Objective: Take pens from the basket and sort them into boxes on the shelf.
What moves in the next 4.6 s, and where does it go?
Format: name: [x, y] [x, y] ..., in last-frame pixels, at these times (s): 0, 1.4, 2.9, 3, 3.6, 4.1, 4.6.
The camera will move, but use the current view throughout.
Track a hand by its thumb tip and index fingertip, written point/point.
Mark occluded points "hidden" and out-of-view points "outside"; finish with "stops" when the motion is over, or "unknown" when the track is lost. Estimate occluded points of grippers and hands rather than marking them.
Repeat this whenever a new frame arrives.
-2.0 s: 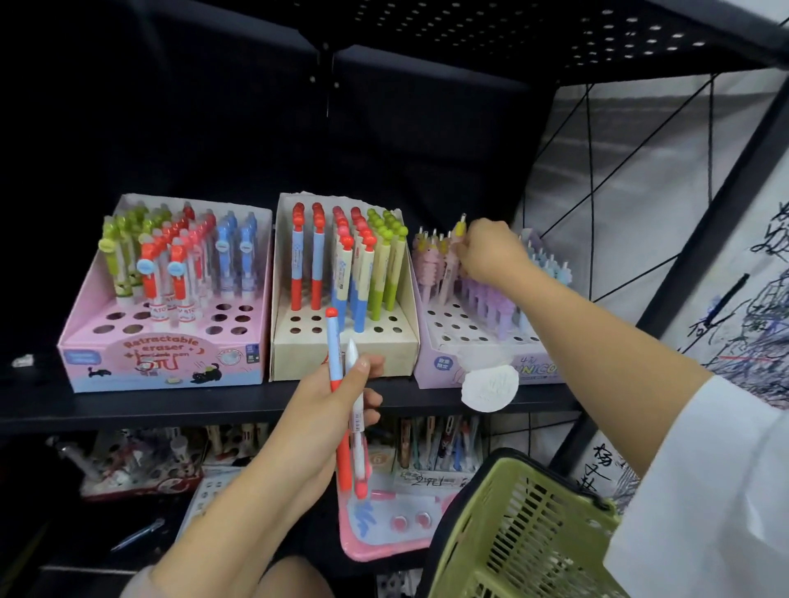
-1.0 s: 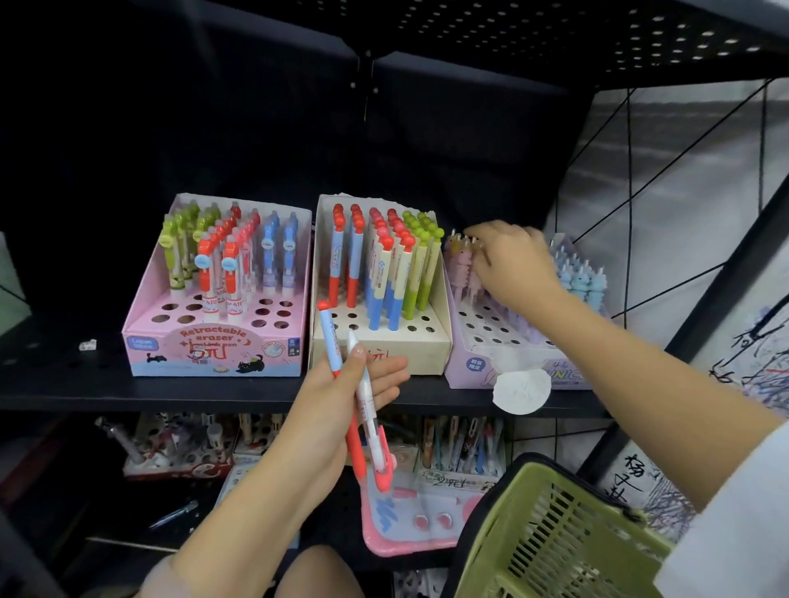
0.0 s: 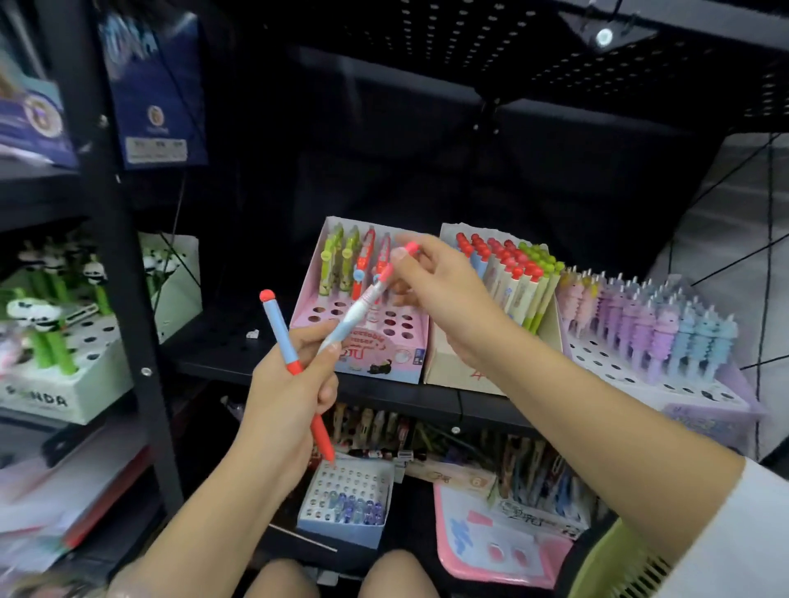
white and blue eraser pen with red cap: [365, 302] [393, 295] stops
blue and red pen with red ball top: [297, 374] [404, 305] [460, 291] stops
left hand: [332, 338]/[338, 325] [383, 343]/[395, 323] [592, 537]/[625, 540] [637, 596]/outside outside outside [569, 541]/[592, 575]
right hand: [394, 248]/[386, 244] [418, 249]/[416, 254] [611, 500]/[597, 496] outside/[636, 591] outside outside [633, 592]/outside

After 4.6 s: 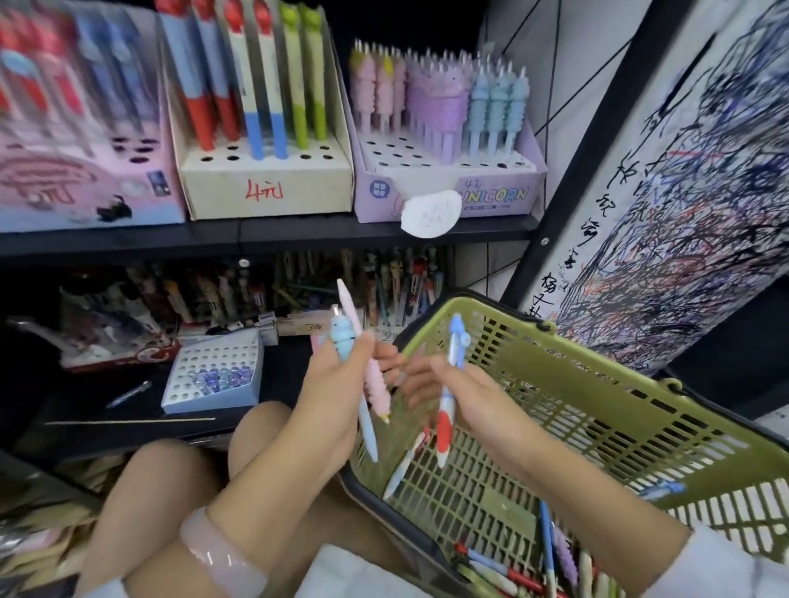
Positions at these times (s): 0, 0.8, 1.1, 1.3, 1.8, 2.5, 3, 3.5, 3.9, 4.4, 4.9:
blue eraser pen with red grip: [449, 390] [112, 157] outside [87, 57] [91, 65] stops
pink unicorn pen: [366, 354] [36, 283] outside outside outside [144, 114] [412, 37] [408, 72] [406, 88] [405, 96] [405, 96]
light blue unicorn pen: [354, 382] outside outside outside outside [61, 235] [223, 182] [241, 182] [282, 181] [343, 164] [510, 55]
left hand: [370, 332]/[388, 351] [126, 254]/[144, 273] [40, 220]/[83, 238] [18, 216]/[66, 238] [27, 204]/[60, 215] [181, 192]/[196, 220] [283, 188]/[294, 174] [288, 190]/[300, 176] [314, 192]/[326, 180] [359, 173]/[362, 173] [397, 207]/[399, 171]
right hand: [428, 354]/[400, 372] [162, 89]/[156, 95] outside [79, 17]/[104, 17] [93, 44]/[94, 60] [173, 146]/[158, 136] outside [414, 41]/[430, 6] [418, 71]/[407, 38] [360, 94]/[354, 115] [531, 11]/[522, 25]

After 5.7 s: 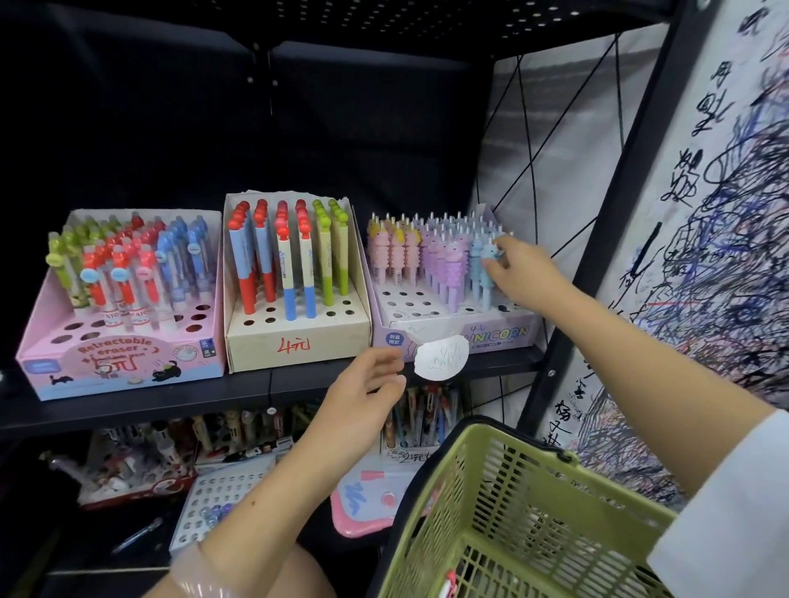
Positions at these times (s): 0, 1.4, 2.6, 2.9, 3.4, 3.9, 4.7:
purple unicorn pen: hidden hidden [495, 564] outside [501, 545] [429, 533] [341, 509]
cream and blue pen with red ball top: hidden outside [490, 575] outside [494, 533] [420, 534] [307, 495]
green pen with green ball top: hidden hidden outside outside [461, 495] [408, 538] [284, 482]
green and white eraser pen: hidden hidden [436, 501] [416, 482] [390, 494] [375, 482] [276, 477]
green and white eraser pen: hidden hidden [450, 590] [418, 539] [392, 539] [376, 541] [281, 535]
blue and red pen with red ball top: hidden hidden [440, 534] [402, 489] [381, 498] [359, 477] [254, 474]
left hand: [403, 373]/[413, 348] outside/[534, 595] [446, 495]/[473, 510] [409, 455]/[430, 478] [402, 464]/[415, 483] [405, 465]/[412, 472] [294, 450]/[307, 463]
right hand: [486, 256]/[492, 254] outside [451, 549]/[439, 526] [451, 579]/[439, 567] [457, 521]/[456, 516] [382, 491]/[386, 506] [302, 471]/[323, 497]

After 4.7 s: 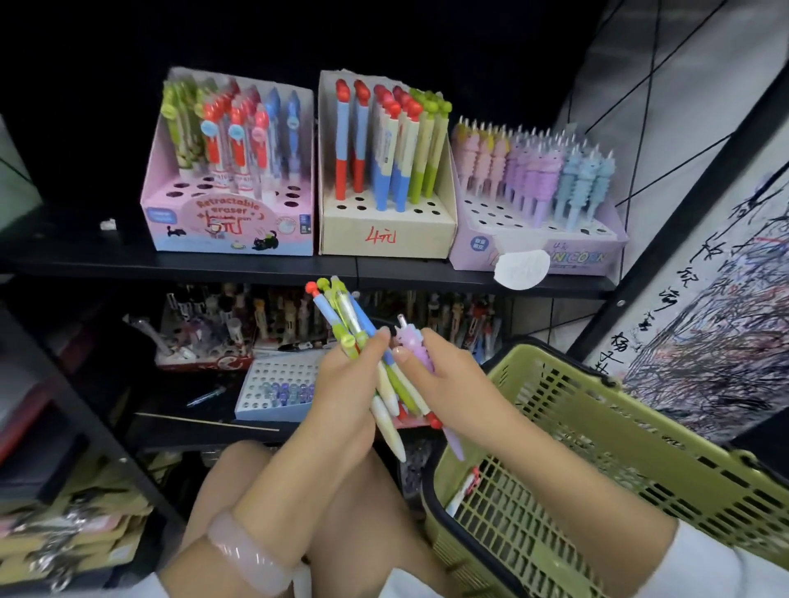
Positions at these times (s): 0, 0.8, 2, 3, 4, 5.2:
purple unicorn pen: [428, 380] [414, 296] [565, 184] stops
cream and blue pen with red ball top: [394, 366] [389, 313] [440, 295] [450, 129] [424, 142] [424, 142]
green pen with green ball top: [374, 353] [379, 289] [427, 273] [352, 272] [402, 203] [448, 156]
green and white eraser pen: [366, 348] [379, 299] [419, 281] [341, 278] [347, 280] [377, 272]
green and white eraser pen: [370, 395] [363, 344] [411, 318] [333, 316] [332, 323] [354, 327]
blue and red pen with red ball top: [348, 342] [363, 284] [409, 268] [326, 276] [332, 283] [357, 281]
left hand: [383, 328]/[395, 340] [411, 289]/[414, 292] [450, 265]/[456, 273] [352, 241]/[372, 257] [356, 251]/[371, 261] [377, 255]/[397, 259]
right hand: [393, 344]/[409, 370] [414, 227]/[412, 230] [574, 158]/[587, 134] [455, 111]/[454, 109] [421, 148]/[415, 157] [459, 150]/[457, 155]

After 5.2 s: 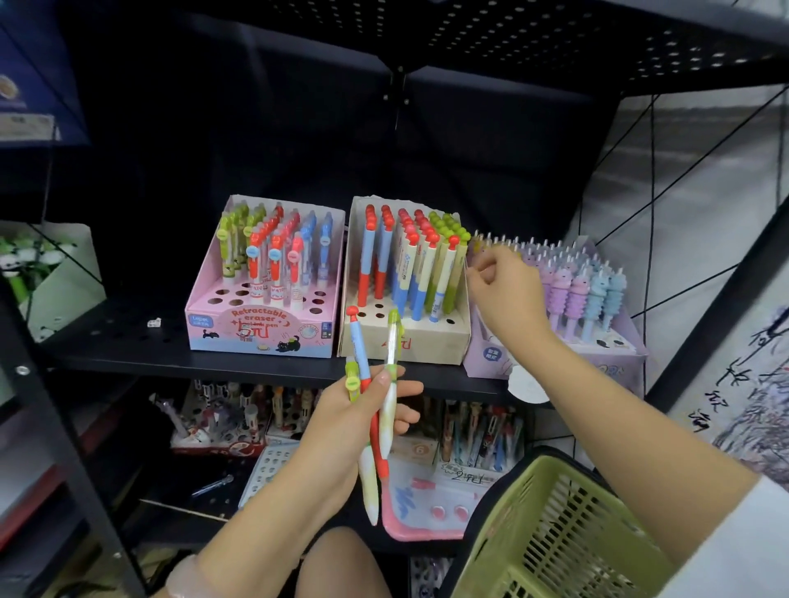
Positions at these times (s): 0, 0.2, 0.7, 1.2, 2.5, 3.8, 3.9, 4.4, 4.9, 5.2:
green pen with green ball top: [461, 274] [455, 259] stops
green and white eraser pen: [390, 382] [389, 375] [295, 298] [244, 238] [250, 255] [237, 249] stops
green and white eraser pen: [362, 441] [363, 441] [258, 421] [168, 408] [196, 414] [278, 413] [280, 413] [289, 396] [280, 366] [232, 199]
blue and red pen with red ball top: [369, 393] [366, 389] [267, 368] [192, 367] [223, 366] [393, 243] [389, 252] [386, 263] stops
left hand: [389, 369]/[408, 372] [382, 358]/[414, 378] [274, 340]/[294, 346] [185, 328]/[201, 335] [221, 327]/[246, 328] [281, 351]/[285, 356] [284, 347]/[291, 351] [287, 339]/[313, 342] [267, 329]/[286, 331] [156, 328]/[175, 308]
right hand: [471, 269]/[469, 272] [417, 302]/[396, 299] [298, 209]/[289, 227] [224, 177]/[251, 188] [222, 217]/[213, 213] [392, 201]/[400, 205] [386, 211]/[396, 211] [375, 221]/[367, 206] [275, 306]/[275, 303] [241, 146]/[256, 148]

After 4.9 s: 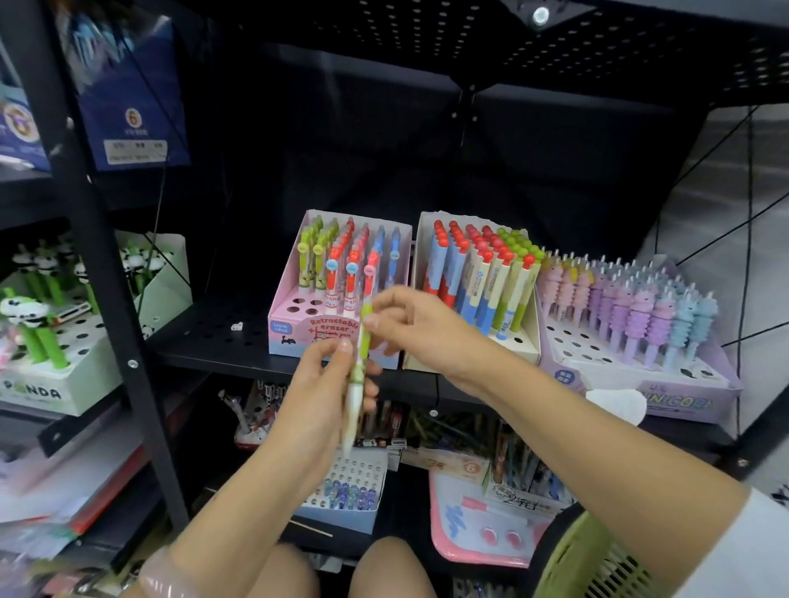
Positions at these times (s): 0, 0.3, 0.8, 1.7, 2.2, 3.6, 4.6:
green and white eraser pen: [357, 376] [321, 216] [303, 261] hidden hidden hidden hidden
blue eraser pen with red grip: hidden hidden hidden outside outside hidden [682, 594]
left hand: [346, 339]/[363, 342] [249, 333]/[266, 316] [249, 353]/[255, 328] [597, 553]/[620, 556] outside outside outside
right hand: [356, 319]/[357, 315] [333, 168]/[346, 170] [286, 240]/[307, 231] outside outside outside [612, 568]/[609, 569]

